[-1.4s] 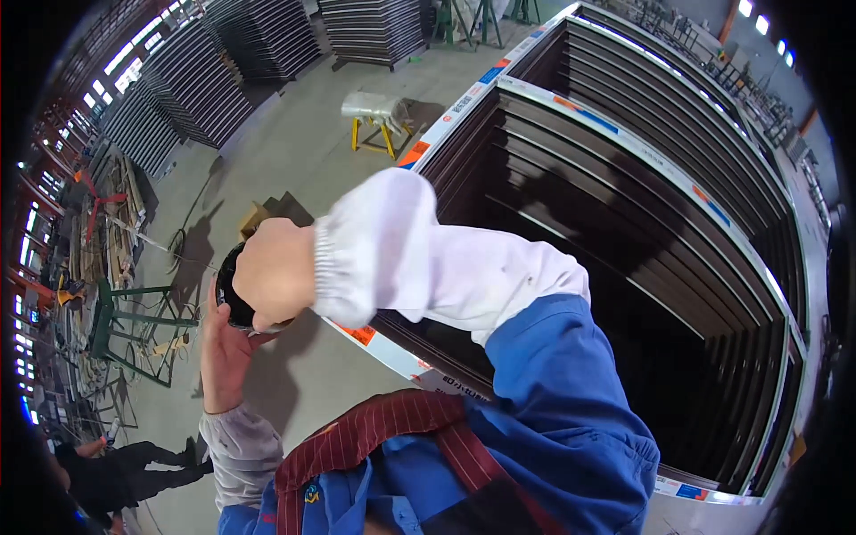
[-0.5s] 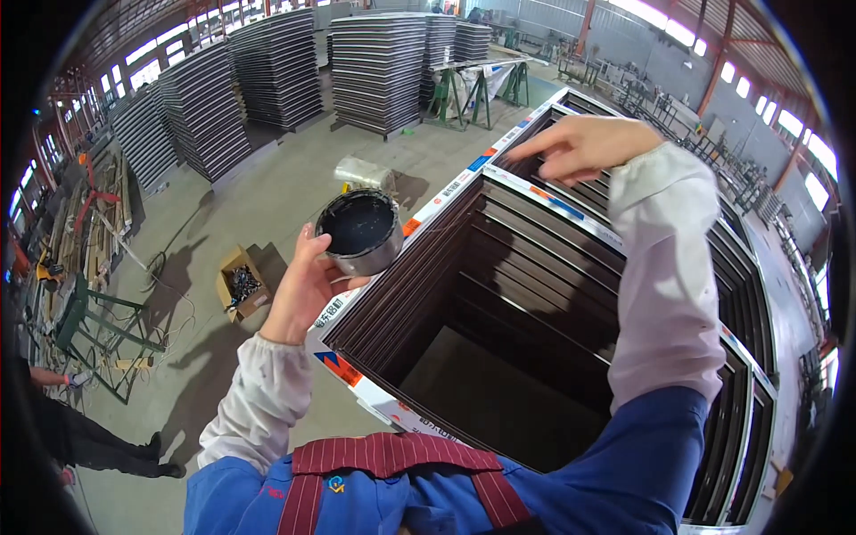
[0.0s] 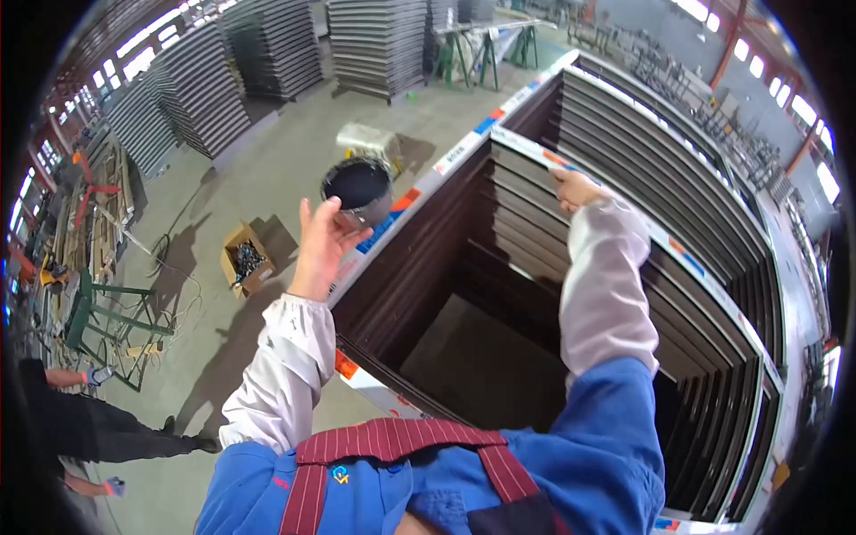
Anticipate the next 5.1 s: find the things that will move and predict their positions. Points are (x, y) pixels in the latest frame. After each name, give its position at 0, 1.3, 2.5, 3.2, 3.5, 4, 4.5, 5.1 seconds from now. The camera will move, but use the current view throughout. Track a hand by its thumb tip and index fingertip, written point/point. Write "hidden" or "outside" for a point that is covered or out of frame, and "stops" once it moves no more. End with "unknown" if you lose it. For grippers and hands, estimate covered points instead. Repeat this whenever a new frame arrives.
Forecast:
steel bowl of dark paste: (357, 193) (355, 198) (196, 342) (207, 355) (214, 361) (214, 365) (213, 362) (223, 353)
left hand: (336, 203)/(313, 204) (329, 203)/(344, 206) (166, 372)/(192, 351) (178, 385)/(199, 363) (189, 393)/(207, 369) (191, 398)/(203, 373) (190, 395)/(203, 373) (199, 382)/(200, 353)
right hand: (558, 190)/(548, 175) (501, 206)/(503, 178) (383, 356)/(327, 333) (378, 339)/(339, 320) (381, 347)/(334, 331) (375, 352)/(332, 326) (371, 352)/(332, 329) (367, 323)/(336, 318)

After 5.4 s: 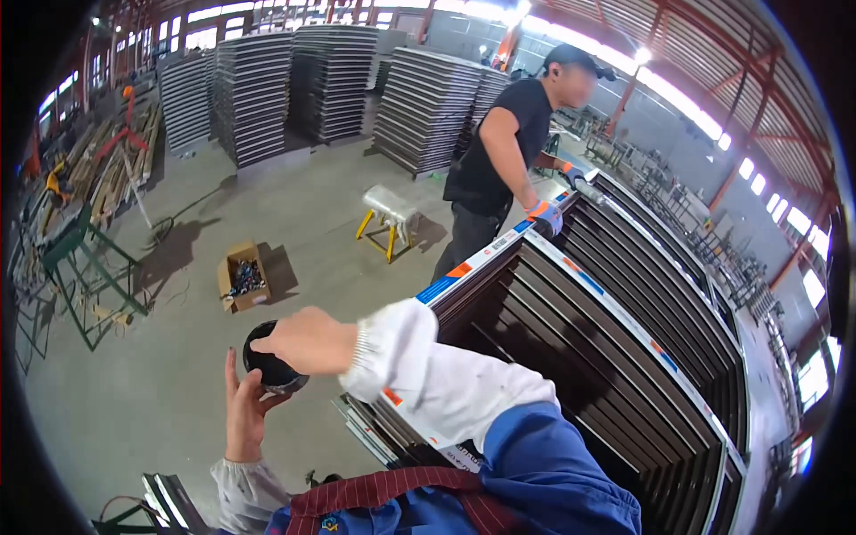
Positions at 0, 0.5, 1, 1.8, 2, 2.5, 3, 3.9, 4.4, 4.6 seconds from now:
steel bowl of dark paste: (274, 361) (277, 352) (252, 351) (261, 353) (262, 353) (273, 354) (284, 355) (256, 351) (249, 347) (247, 345)
left hand: (252, 374)/(235, 350) (246, 373)/(248, 352) (220, 366)/(243, 351) unknown
right hand: (286, 355)/(263, 346) (308, 344)/(296, 342) (448, 373)/(417, 359) (435, 364)/(410, 354) (421, 387)/(399, 370) (414, 393)/(382, 376) (402, 328)/(388, 323) (429, 406)/(409, 380) (386, 401)/(367, 377) (385, 402)/(374, 380)

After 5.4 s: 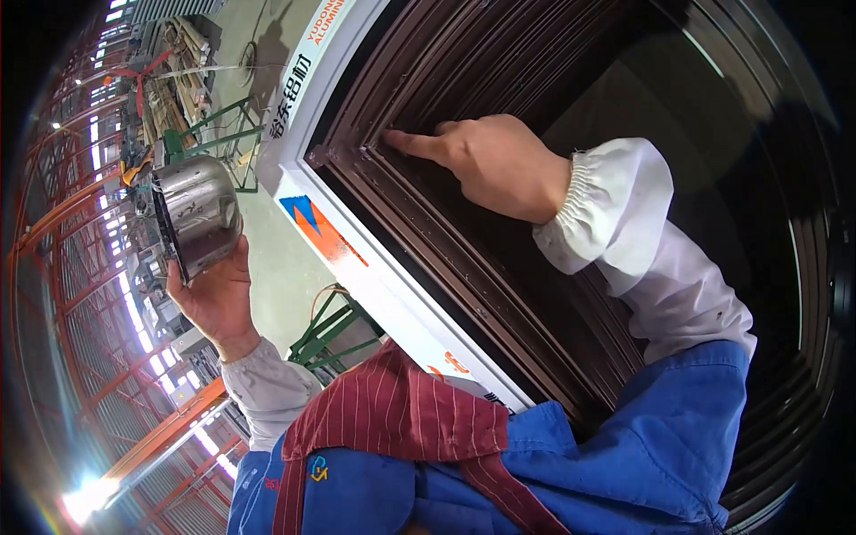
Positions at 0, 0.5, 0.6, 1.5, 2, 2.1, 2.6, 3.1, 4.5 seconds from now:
steel bowl of dark paste: (195, 215) (202, 218) (202, 216) (211, 215) (211, 212) (211, 211) (214, 213) (220, 194) (280, 8)
right hand: (472, 163)/(396, 133) (478, 195)/(431, 165) (477, 166)/(418, 138) (488, 101)/(416, 88) (444, 120)/(400, 124) (460, 110)/(409, 106) (465, 176)/(391, 135) (546, 213)/(481, 192) (253, 47)/(284, 43)

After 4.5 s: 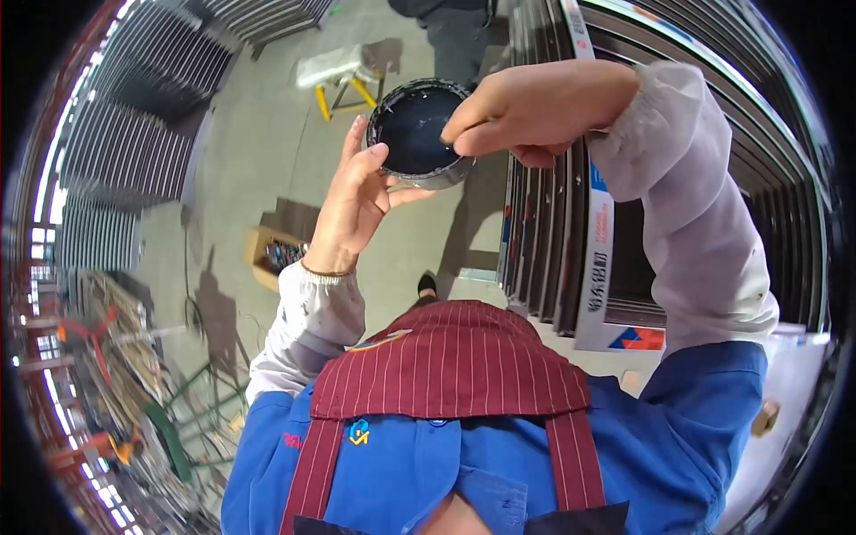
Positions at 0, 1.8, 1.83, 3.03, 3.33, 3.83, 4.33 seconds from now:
steel bowl of dark paste: (421, 134) outside outside outside outside outside outside
left hand: (384, 151)/(373, 120) outside unknown
right hand: (482, 149)/(495, 154) (568, 55)/(563, 16) (567, 52)/(562, 14) (564, 54)/(552, 15) (564, 52)/(553, 13) (565, 51)/(562, 17) (563, 56)/(554, 22)

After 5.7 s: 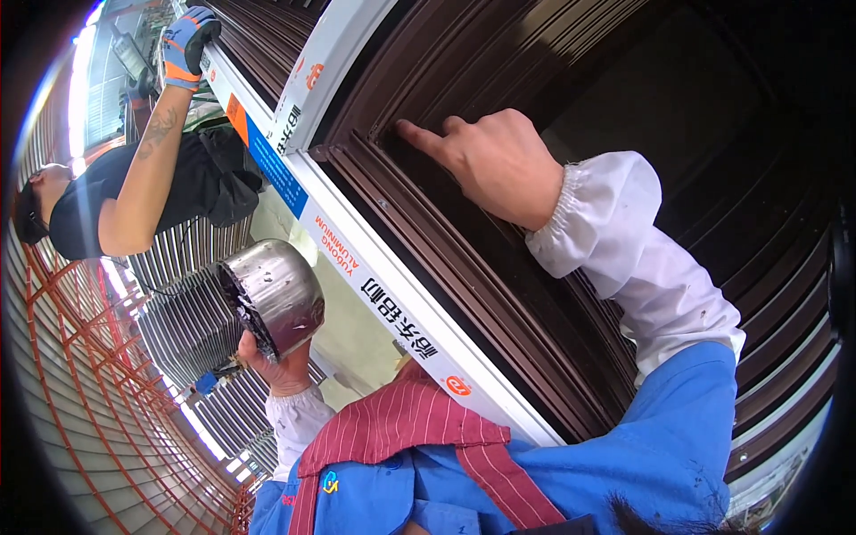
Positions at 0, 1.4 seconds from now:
left hand: (236, 338)/(255, 288) (257, 344)/(265, 306)
right hand: (463, 156)/(407, 121) (503, 121)/(407, 85)

